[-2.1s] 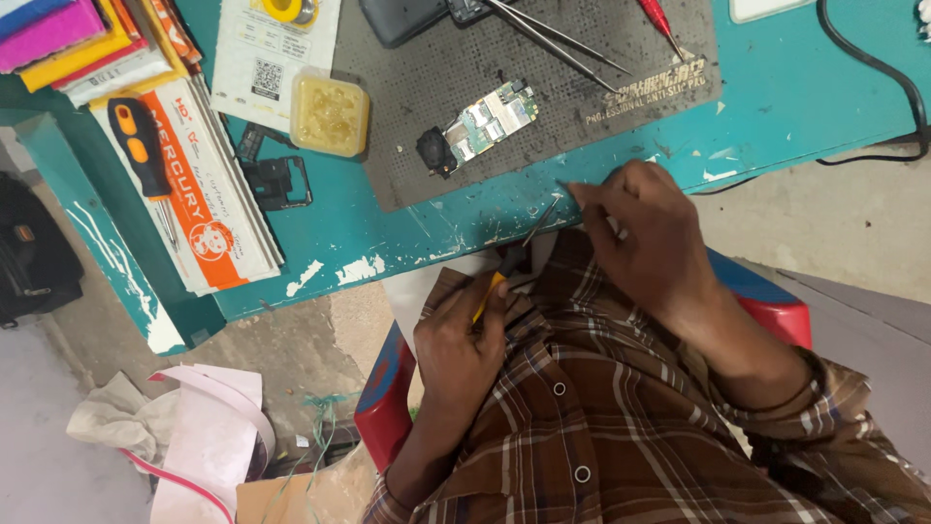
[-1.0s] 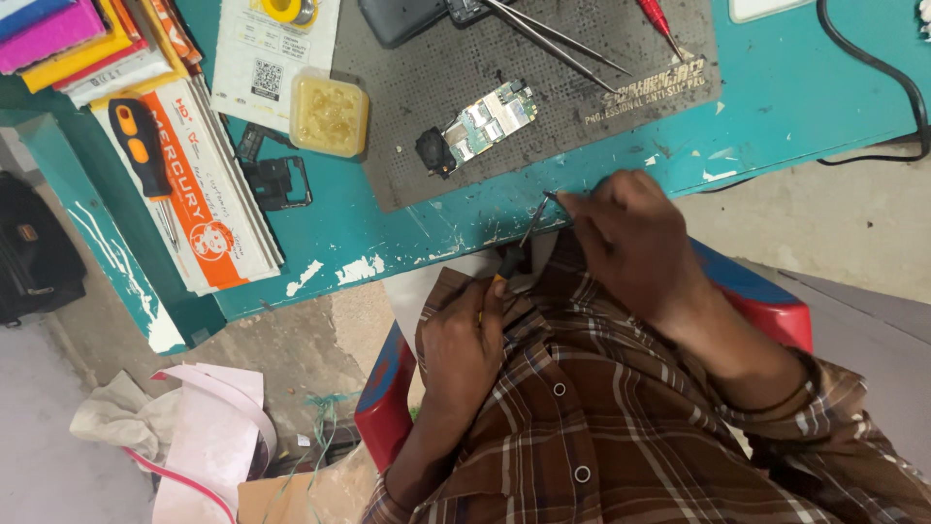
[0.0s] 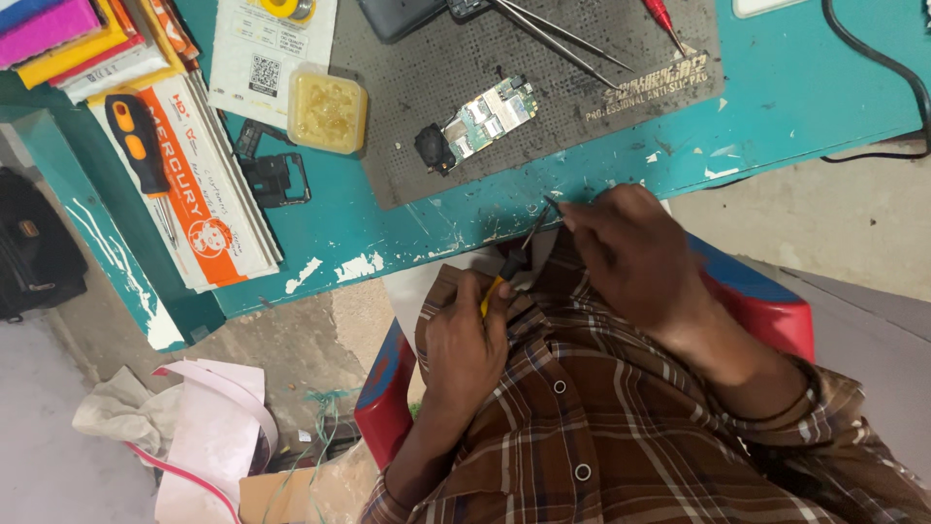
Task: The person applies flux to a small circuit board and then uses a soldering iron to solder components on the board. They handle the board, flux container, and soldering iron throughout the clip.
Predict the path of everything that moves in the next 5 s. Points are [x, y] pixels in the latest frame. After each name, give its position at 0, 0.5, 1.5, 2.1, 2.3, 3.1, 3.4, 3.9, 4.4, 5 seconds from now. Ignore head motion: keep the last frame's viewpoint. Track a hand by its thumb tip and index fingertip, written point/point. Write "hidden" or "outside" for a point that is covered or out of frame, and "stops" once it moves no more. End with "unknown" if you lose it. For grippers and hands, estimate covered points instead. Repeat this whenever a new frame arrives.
small metal cutter blade: [560, 205] [571, 185] [568, 191] [574, 185] [563, 199] [563, 199] [567, 191] [564, 196] [560, 199] [564, 186]
left hand: [504, 287]/[487, 297] [499, 285]/[487, 291] [496, 285]/[492, 288] [507, 292]/[493, 271] [503, 291]/[493, 277] [498, 294]/[493, 275] [498, 295]/[491, 274] [503, 289]/[491, 273] [501, 288]/[494, 278] [497, 283]/[494, 294]
right hand: [575, 222]/[567, 202] [583, 216]/[572, 194] [579, 209]/[573, 195] [586, 205]/[575, 185] [580, 212]/[571, 191] stops

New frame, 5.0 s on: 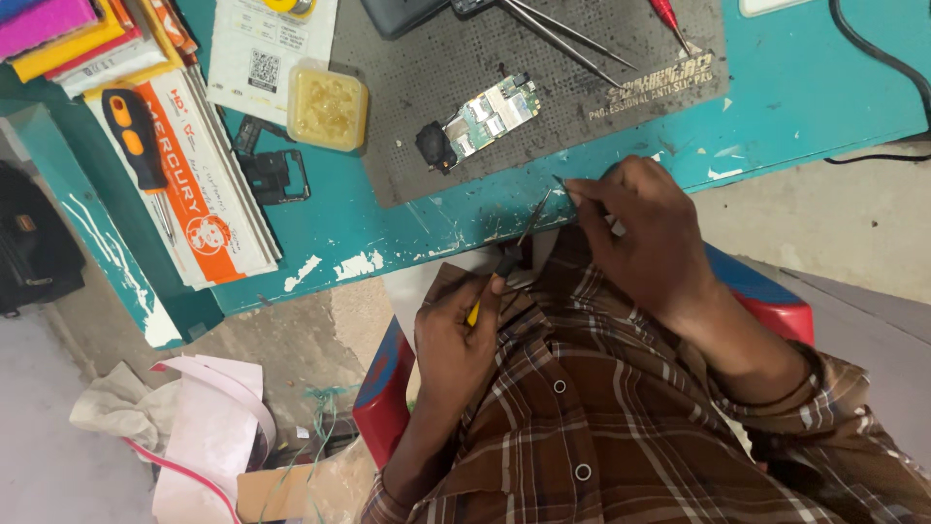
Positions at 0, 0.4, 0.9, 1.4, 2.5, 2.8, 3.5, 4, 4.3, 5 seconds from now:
yellow-handled soldering iron: [503, 266] [506, 267] [505, 264] [511, 263] [508, 249] [542, 222] [627, 219] [733, 93] [733, 103] [741, 196]
small metal cutter blade: [566, 185] [555, 196] [554, 192] [565, 189] [761, 20] [749, 27] stops
left hand: [498, 282]/[494, 293] [496, 280]/[499, 302] [488, 274]/[514, 293] [494, 270]/[520, 296] [507, 273]/[528, 270] [550, 244]/[581, 248] [641, 255]/[655, 208] [514, 185]/[488, 149] [469, 126]/[454, 89] [498, 169]/[468, 119]
right hand: [577, 210]/[570, 192] [573, 210]/[567, 194] [577, 206]/[565, 187] [586, 204]/[577, 187] [797, 37]/[792, 30] [609, 402]/[607, 365] [670, 265]/[671, 246] [777, 113]/[753, 96] [787, 95]/[733, 121] [755, 214]/[756, 190]

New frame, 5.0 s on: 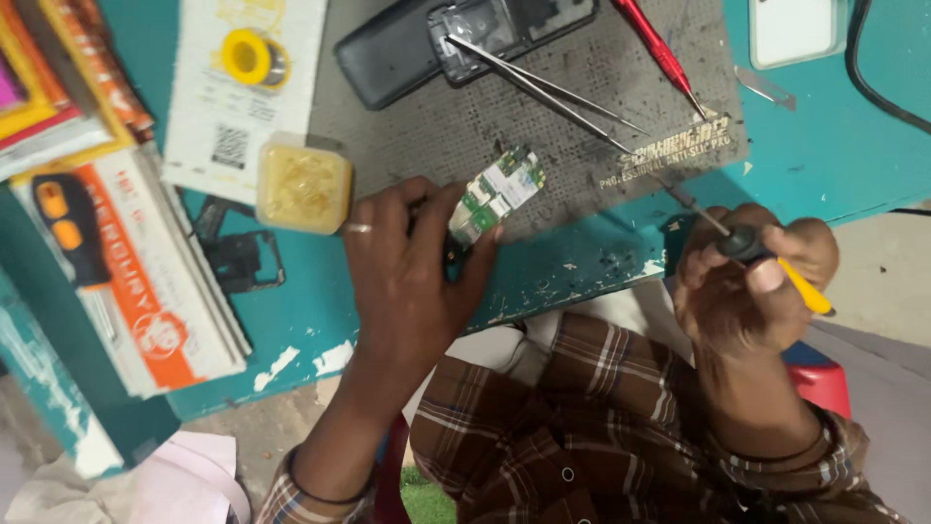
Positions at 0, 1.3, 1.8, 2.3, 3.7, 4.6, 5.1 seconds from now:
yellow-handled soldering iron: [751, 250] [811, 278] [659, 264] [583, 258] [619, 267] [743, 255] [733, 266]
small green phone circuit board: [487, 204] [498, 202] [492, 211] [502, 201] [507, 203] [499, 208] [488, 213]
left hand: [492, 231]/[459, 182] [495, 261]/[478, 212] [503, 243]/[491, 201] [499, 233]/[489, 195] [534, 234]/[510, 224] [509, 245]/[483, 234] [491, 250]/[459, 194]
right hand: [768, 270]/[766, 245] [853, 291]/[803, 305] [649, 245]/[672, 238] [568, 246]/[592, 248] [601, 250]/[628, 258] [775, 244]/[747, 282] [757, 260]/[737, 267]

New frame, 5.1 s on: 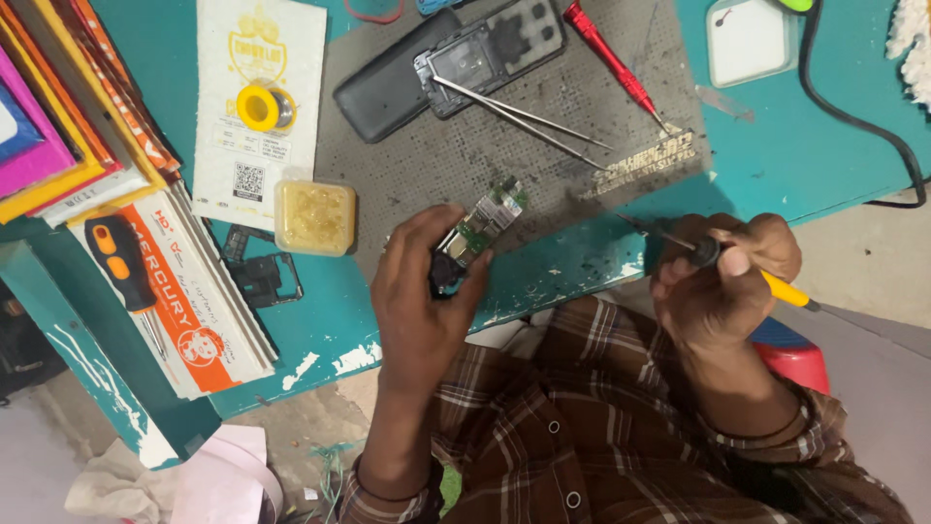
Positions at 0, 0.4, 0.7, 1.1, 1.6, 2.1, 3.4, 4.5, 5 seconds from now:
yellow-handled soldering iron: [717, 256] [743, 217] [669, 265] [605, 242] [603, 213] stops
small green phone circuit board: [477, 231] [472, 199] [489, 201] [473, 192] [492, 181] [492, 182] [492, 189] stops
left hand: [488, 253]/[456, 205] [483, 226]/[451, 188] [488, 219]/[485, 195] [483, 207]/[457, 156] [497, 191]/[489, 146] [501, 194]/[489, 149] [499, 198]/[487, 155] stops
right hand: [739, 250]/[722, 257] [771, 217]/[747, 225] [651, 262]/[682, 236] [578, 240]/[604, 219] [587, 204]/[605, 189] [580, 202]/[599, 190] [580, 203]/[597, 186] [583, 202]/[600, 192] [582, 202]/[602, 193]

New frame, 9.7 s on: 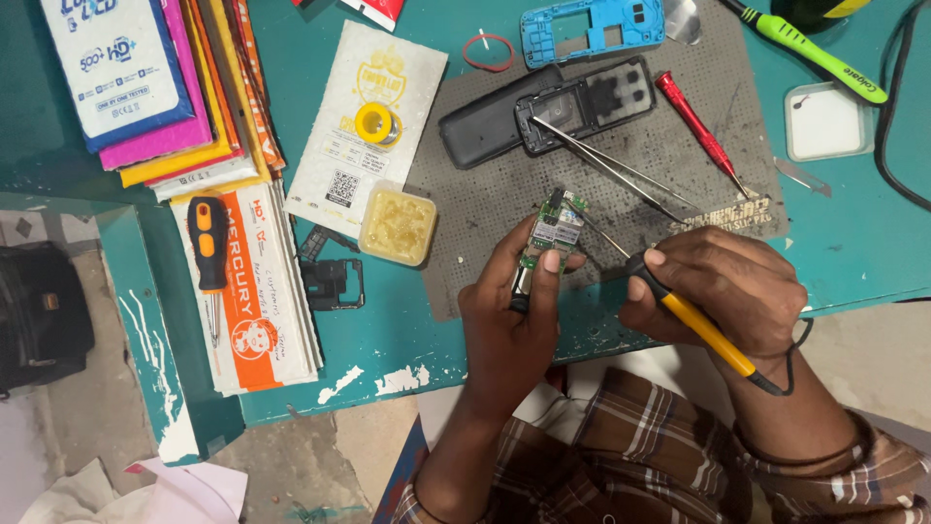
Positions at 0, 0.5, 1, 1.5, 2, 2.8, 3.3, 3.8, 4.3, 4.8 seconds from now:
yellow-handled soldering iron: [653, 281] [648, 282] [645, 278] [713, 288] [659, 315] [642, 293] [635, 297] [636, 306] stops
small green phone circuit board: [550, 243] [545, 243] [543, 240] [558, 248] [552, 266] [544, 252] [542, 253] [544, 262] stops
left hand: [553, 254]/[548, 214] [549, 255]/[541, 215] [547, 253]/[539, 216] [564, 261]/[553, 217] [556, 279]/[551, 235] [554, 261]/[546, 221] [551, 262]/[545, 222] [552, 271]/[545, 230] stops
right hand: [632, 271]/[656, 264] [631, 266]/[649, 258] [624, 263]/[645, 251] [698, 276]/[724, 262] [642, 303]/[663, 298] [626, 281]/[647, 278] [620, 283]/[640, 282] [622, 293]/[638, 289] stops

